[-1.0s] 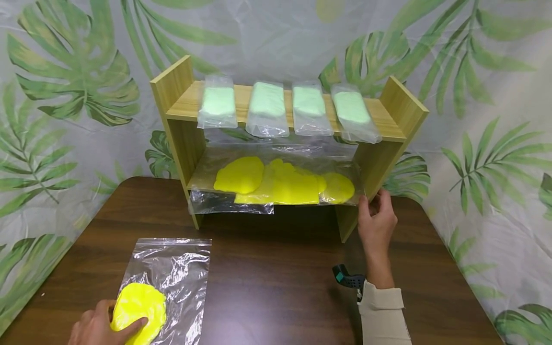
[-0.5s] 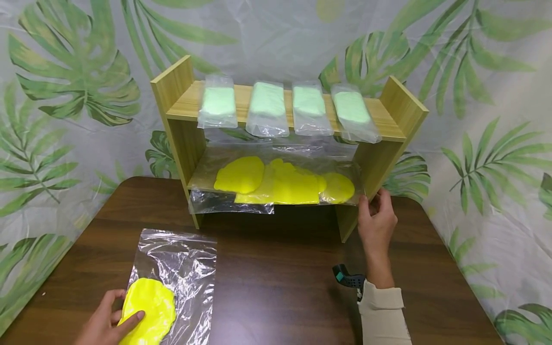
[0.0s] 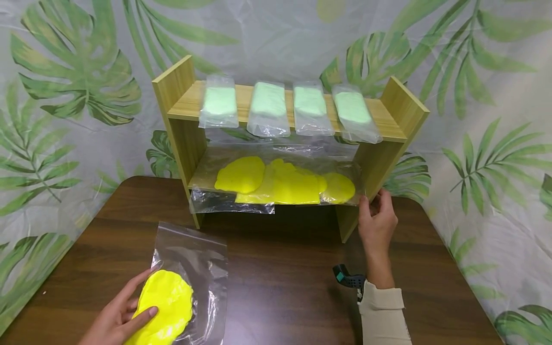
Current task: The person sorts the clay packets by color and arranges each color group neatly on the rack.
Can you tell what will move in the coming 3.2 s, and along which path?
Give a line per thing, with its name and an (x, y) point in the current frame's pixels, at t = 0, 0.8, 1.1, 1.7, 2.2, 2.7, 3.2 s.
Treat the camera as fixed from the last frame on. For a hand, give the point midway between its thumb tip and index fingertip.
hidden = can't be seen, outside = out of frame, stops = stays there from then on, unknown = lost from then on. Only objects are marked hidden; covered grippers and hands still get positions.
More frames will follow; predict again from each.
yellow clay in clear zip bag: (171, 300) (205, 300) (219, 286) (220, 222) (217, 203) (212, 185) (215, 180)
left hand: (163, 285) (197, 282) (210, 267) (209, 201) (201, 191) (206, 193) (210, 197)

